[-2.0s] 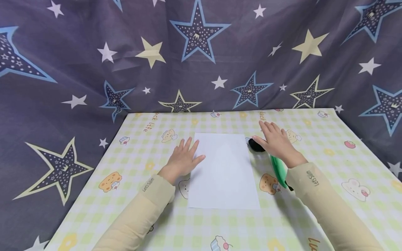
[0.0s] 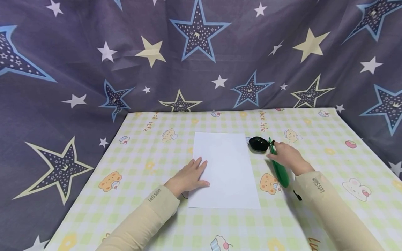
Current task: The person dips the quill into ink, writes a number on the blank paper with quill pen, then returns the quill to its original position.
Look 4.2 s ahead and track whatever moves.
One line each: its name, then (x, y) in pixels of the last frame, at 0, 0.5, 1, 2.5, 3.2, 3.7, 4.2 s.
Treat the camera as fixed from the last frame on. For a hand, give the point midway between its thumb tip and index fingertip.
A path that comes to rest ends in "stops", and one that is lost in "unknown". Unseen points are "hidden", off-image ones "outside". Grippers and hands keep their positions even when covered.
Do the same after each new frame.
right hand: (265, 149) (266, 158) (267, 159) (268, 147) (268, 141) (265, 144) (264, 143)

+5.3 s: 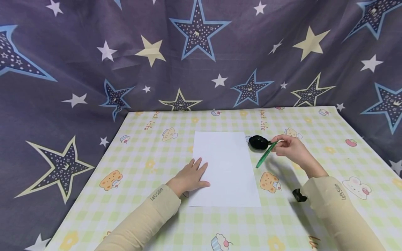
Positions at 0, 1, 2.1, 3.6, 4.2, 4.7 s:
green feather quill pen: (266, 153) (276, 131) (284, 125) stops
right hand: (267, 145) (266, 141) (267, 134) (265, 135) (266, 136) (267, 133)

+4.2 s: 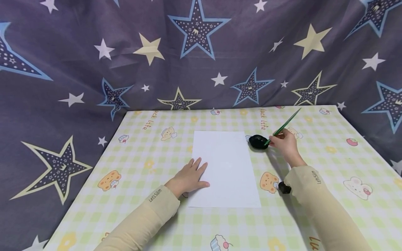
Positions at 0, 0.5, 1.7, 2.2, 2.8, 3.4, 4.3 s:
green feather quill pen: (283, 127) (284, 125) (256, 114) (249, 115) (241, 120) (238, 121) (237, 122)
right hand: (266, 136) (267, 132) (239, 123) (233, 125) (227, 127) (224, 129) (223, 130)

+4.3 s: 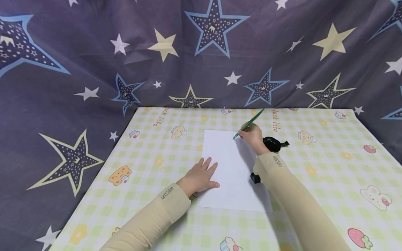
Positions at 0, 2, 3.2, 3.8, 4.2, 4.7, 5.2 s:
green feather quill pen: (249, 123) (246, 128) (246, 130) (245, 132) (245, 132) (245, 134) (246, 136)
right hand: (235, 130) (232, 135) (231, 138) (230, 140) (231, 141) stops

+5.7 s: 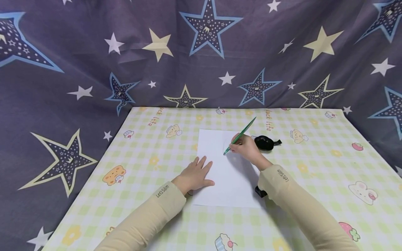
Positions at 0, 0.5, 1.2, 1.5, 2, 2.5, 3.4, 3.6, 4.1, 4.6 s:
green feather quill pen: (240, 136) (241, 137) (242, 139) (242, 140) (243, 142) (245, 144) (246, 147) (247, 147) (249, 149) (252, 151)
right hand: (226, 144) (225, 146) (226, 148) (227, 149) (228, 152) (229, 153) (231, 156) (231, 157) (233, 159) (236, 161)

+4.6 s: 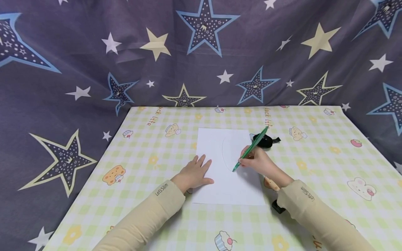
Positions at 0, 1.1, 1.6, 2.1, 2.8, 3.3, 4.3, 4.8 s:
green feather quill pen: (251, 149) (258, 148) (260, 148) (262, 147) (264, 145) (265, 144) (266, 140) (266, 138)
right hand: (235, 159) (242, 159) (245, 158) (246, 158) (248, 156) (249, 154) (251, 150) (251, 147)

